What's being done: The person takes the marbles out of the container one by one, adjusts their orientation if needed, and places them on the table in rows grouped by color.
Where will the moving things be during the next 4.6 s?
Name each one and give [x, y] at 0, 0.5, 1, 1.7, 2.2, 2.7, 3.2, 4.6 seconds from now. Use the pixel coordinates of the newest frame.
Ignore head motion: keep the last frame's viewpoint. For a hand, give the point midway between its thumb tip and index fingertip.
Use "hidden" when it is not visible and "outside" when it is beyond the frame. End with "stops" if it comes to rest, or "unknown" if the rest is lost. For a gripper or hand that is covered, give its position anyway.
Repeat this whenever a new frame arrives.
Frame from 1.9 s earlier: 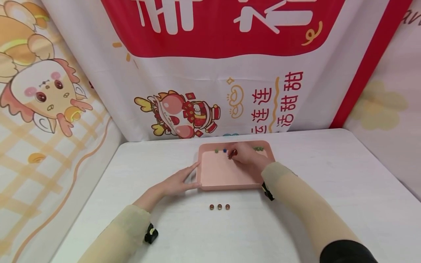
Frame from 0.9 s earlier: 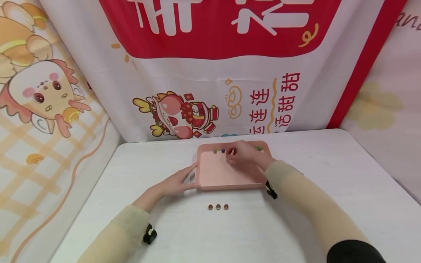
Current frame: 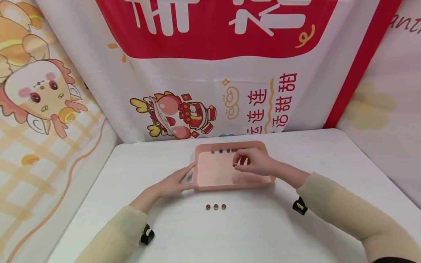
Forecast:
amber glass marble: [234, 165] [242, 181] [239, 195] [232, 206] stops
right hand: [231, 166] [238, 182] [235, 197] [228, 206] [228, 207] [229, 204] [230, 176] [227, 153]

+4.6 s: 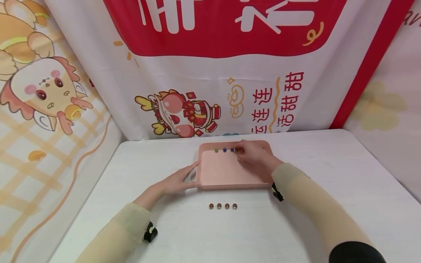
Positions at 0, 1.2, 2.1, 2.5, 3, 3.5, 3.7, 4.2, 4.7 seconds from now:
amber glass marble: [237, 150] [239, 153] [240, 151] [243, 152] [249, 164] [252, 182] [251, 188] [243, 201] [241, 205]
right hand: [231, 153] [234, 156] [235, 153] [238, 153] [244, 165] [247, 182] [245, 190] [239, 202] [237, 206]

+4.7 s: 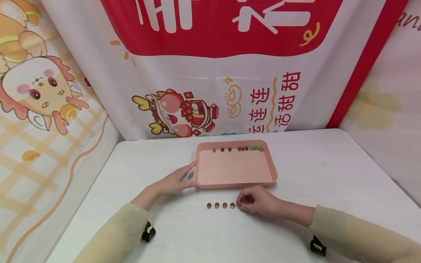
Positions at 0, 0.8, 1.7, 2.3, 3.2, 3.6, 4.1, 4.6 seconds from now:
right hand: [235, 206] [235, 206] [236, 205] [237, 174] [237, 151] stops

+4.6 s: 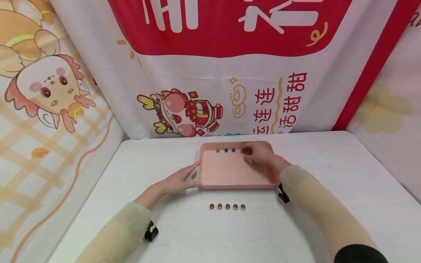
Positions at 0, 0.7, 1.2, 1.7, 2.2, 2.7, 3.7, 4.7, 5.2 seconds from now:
amber glass marble: [243, 150] [244, 152] [244, 154] [244, 154] [246, 151] [250, 154] [255, 190] [251, 206] [250, 206]
right hand: [237, 153] [240, 153] [241, 156] [241, 156] [241, 152] [244, 157] [249, 191] [247, 208] [247, 208]

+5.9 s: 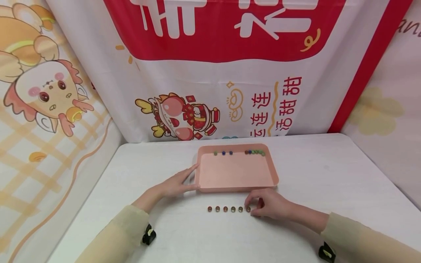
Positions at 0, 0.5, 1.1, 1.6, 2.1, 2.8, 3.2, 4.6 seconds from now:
right hand: [245, 210] [246, 195] [244, 165] [242, 152] [241, 154] [242, 155] [243, 157] [246, 159]

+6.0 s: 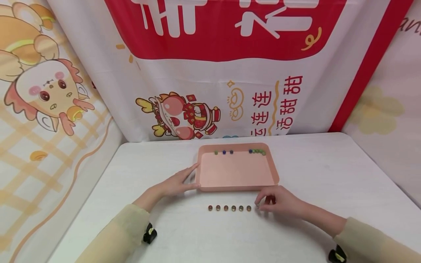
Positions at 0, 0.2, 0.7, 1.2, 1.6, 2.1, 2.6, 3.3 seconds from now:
right hand: [253, 206] [252, 208] [252, 209] [252, 209] [251, 206] [248, 189] [241, 164] [228, 154]

